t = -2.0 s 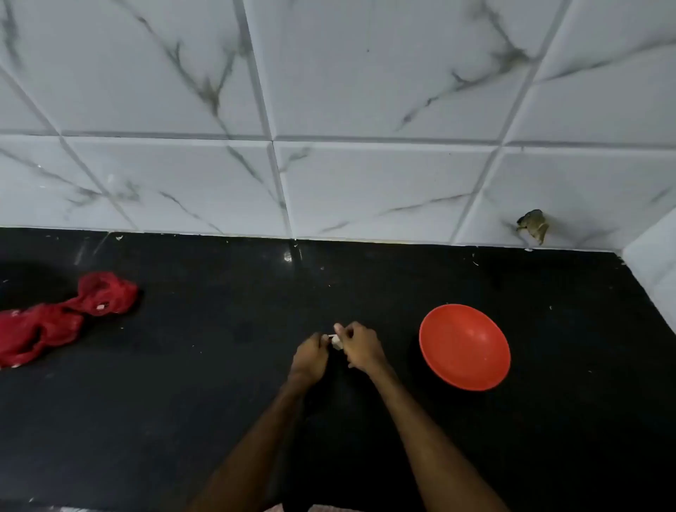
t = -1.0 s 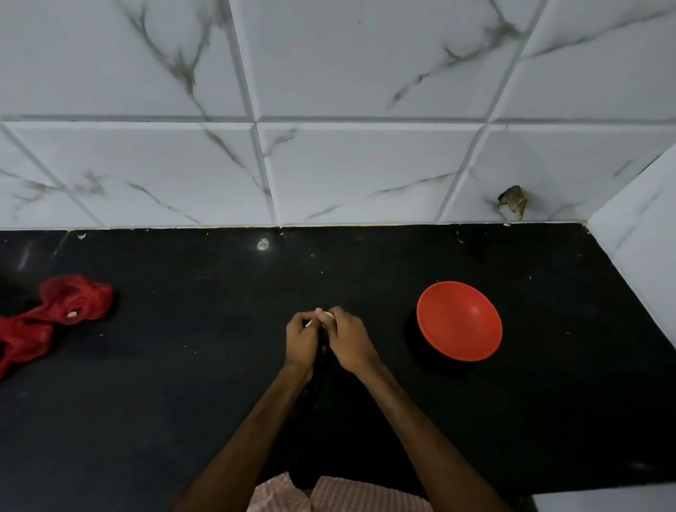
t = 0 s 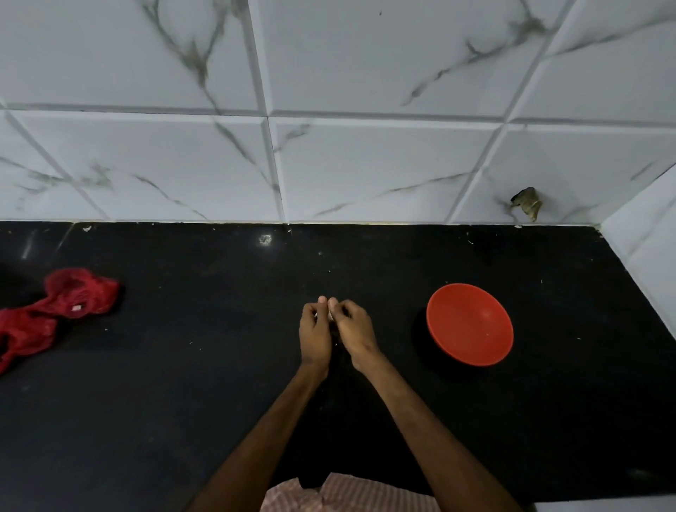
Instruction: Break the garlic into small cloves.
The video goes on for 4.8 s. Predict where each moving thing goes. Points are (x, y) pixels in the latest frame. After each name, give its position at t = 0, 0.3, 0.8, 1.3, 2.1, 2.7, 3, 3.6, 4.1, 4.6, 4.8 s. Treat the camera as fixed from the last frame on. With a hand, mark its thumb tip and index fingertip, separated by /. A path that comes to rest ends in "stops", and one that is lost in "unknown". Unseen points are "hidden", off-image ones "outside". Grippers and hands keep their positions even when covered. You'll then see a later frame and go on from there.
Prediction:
white garlic bulb: (330, 314) (341, 313) (341, 310) (339, 306) (317, 327) (321, 326) (321, 325) (324, 318) stops
left hand: (323, 301)/(333, 312) (340, 306)/(340, 310) (336, 305)/(337, 304) (329, 300)/(335, 308) (310, 317)/(312, 323) (316, 320)/(316, 321) (313, 322)/(316, 322) (319, 314)/(328, 318) (318, 313)/(329, 316) (319, 310)/(330, 315) (321, 310)/(334, 312)
right hand: (333, 300)/(325, 314) (346, 304)/(328, 313) (349, 300)/(337, 311) (334, 300)/(331, 307) (348, 327)/(349, 321) (345, 330)/(348, 325) (351, 334)/(344, 326) (319, 307)/(326, 319) (333, 301)/(331, 314) (325, 305)/(321, 318) (326, 304)/(319, 316)

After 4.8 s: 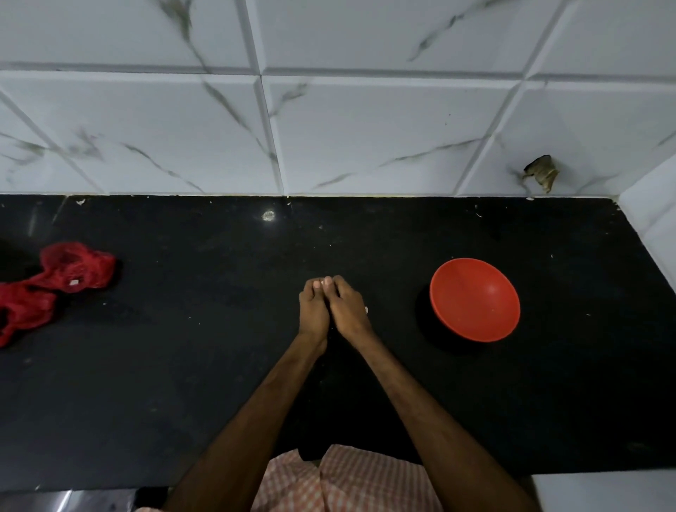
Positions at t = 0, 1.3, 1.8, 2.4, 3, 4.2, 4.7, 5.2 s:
white garlic bulb: (325, 292) (332, 292) (330, 295) (328, 293) (325, 292) (332, 285) (337, 286) (329, 287)
right hand: (326, 279)/(318, 291) (336, 284)/(339, 290) (338, 286)/(339, 292) (327, 280)/(323, 296) (334, 283)/(329, 291) (331, 282)/(326, 285) (341, 281)/(332, 291) (350, 292)/(341, 294)

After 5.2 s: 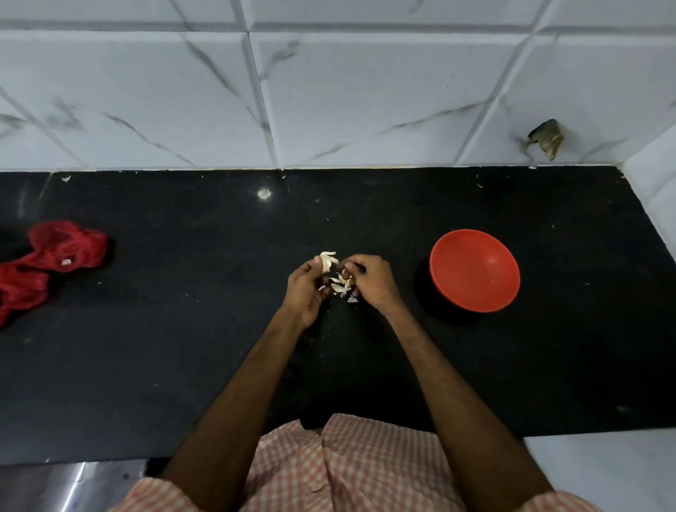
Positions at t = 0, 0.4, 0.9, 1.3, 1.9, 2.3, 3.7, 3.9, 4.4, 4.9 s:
white garlic bulb: (327, 261) (336, 262) (334, 254) (340, 257) (344, 256) (351, 258) (334, 269) (334, 263) (331, 261) (336, 254)
left hand: (323, 260)/(334, 264) (330, 264)/(346, 268) (328, 256)/(338, 259) (333, 257)/(343, 259) (339, 254)/(352, 254) (345, 257)/(355, 258) (330, 260)/(341, 269) (330, 264)/(338, 264) (332, 261)/(340, 265) (332, 251)/(341, 263)
right hand: (349, 266)/(340, 268) (325, 259)/(333, 275) (335, 254)/(328, 265) (343, 256)/(332, 263) (347, 255)/(337, 261) (354, 260)/(340, 267) (346, 273)/(338, 262) (348, 261)/(344, 251) (334, 253)/(336, 267) (337, 248)/(335, 263)

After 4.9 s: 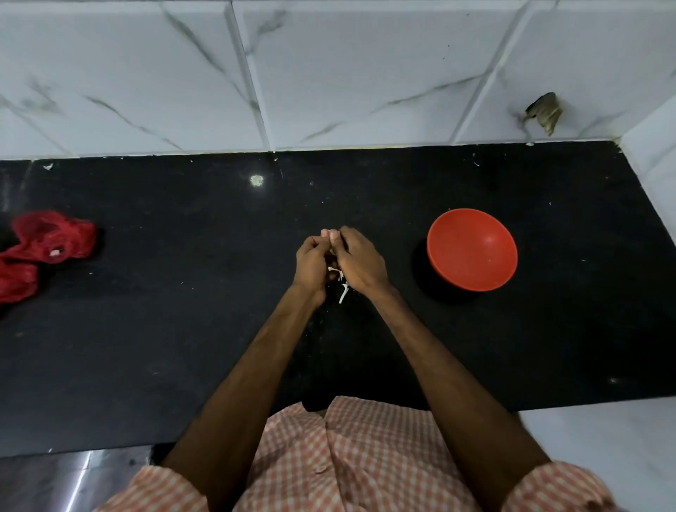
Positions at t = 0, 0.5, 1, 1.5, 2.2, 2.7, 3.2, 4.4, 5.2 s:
white garlic bulb: (332, 237) (336, 231) (326, 244) (325, 250) (339, 246) (337, 241) (340, 240) (341, 238) (347, 244)
left hand: (328, 234)/(338, 246) (329, 232)/(336, 241) (318, 237)/(331, 251) (323, 253)/(326, 255) (335, 254)/(335, 258) (334, 248)/(335, 253) (336, 237)/(348, 244) (337, 243)/(349, 262) (342, 238)/(349, 255)
right hand: (333, 231)/(332, 246) (340, 236)/(330, 233) (344, 242)/(339, 249) (348, 264)/(346, 264) (331, 251)/(334, 252) (337, 244)/(333, 238) (339, 235)/(341, 244) (334, 243)/(339, 243) (346, 246)/(352, 255)

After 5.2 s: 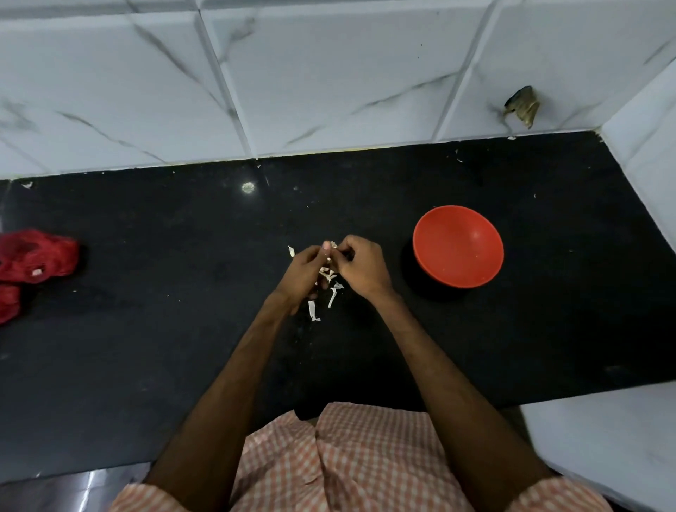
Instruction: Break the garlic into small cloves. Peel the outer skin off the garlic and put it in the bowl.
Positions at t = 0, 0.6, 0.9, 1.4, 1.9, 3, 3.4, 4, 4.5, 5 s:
white garlic bulb: (332, 248) (319, 249) (322, 246) (322, 239) (322, 245) (309, 251) (302, 255) (291, 272) (282, 274) hidden
garlic stem with root base: hidden hidden hidden (315, 228) (306, 246) (300, 251) (303, 280) (286, 295) (273, 299) (252, 308)
left hand: (326, 242)/(334, 258) (314, 239)/(317, 253) (318, 234)/(320, 251) (311, 223)/(315, 241) (313, 237)/(320, 241) (302, 243)/(304, 252) (301, 256)/(302, 262) (284, 266)/(289, 275) (279, 278)/(285, 276) (264, 278)/(271, 297)
right hand: (331, 250)/(337, 258) (320, 249)/(327, 250) (328, 234)/(330, 251) (326, 233)/(319, 247) (330, 238)/(322, 244) (338, 264)/(336, 265) (302, 262)/(307, 264) (299, 274)/(299, 275) (292, 276)/(290, 276) (280, 279)/(278, 279)

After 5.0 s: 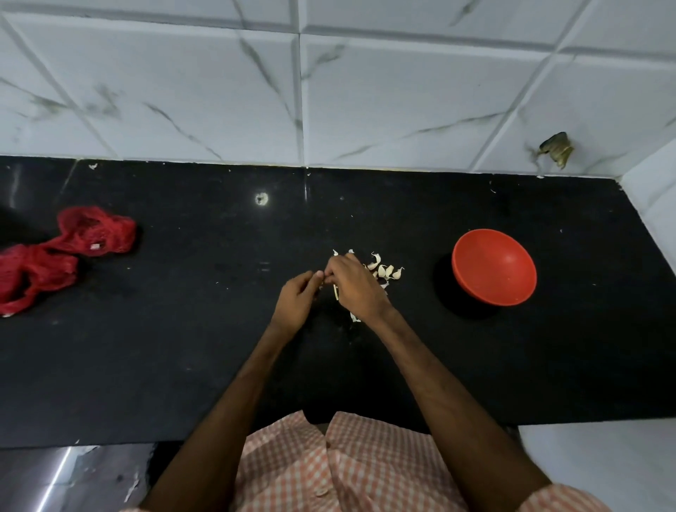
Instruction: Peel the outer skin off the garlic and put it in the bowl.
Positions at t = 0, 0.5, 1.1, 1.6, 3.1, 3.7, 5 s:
garlic stem with root base: (336, 290) (310, 300) (310, 299) (346, 308) (346, 308) (346, 308) hidden
small garlic clove: (335, 252) (335, 252) (335, 252) (335, 252) (341, 257) (337, 264) (354, 262)
left hand: (319, 273)/(323, 292) (308, 301)/(303, 308) (299, 289)/(296, 311) (295, 305)/(292, 295) (351, 258)/(348, 258) (340, 277)/(340, 270) (352, 259)/(357, 260)
right hand: (331, 277)/(330, 276) (320, 296)/(315, 286) (336, 300)/(325, 293) (343, 290)/(330, 278) (362, 321)/(355, 302) (371, 270)/(366, 260) (366, 263)/(363, 259)

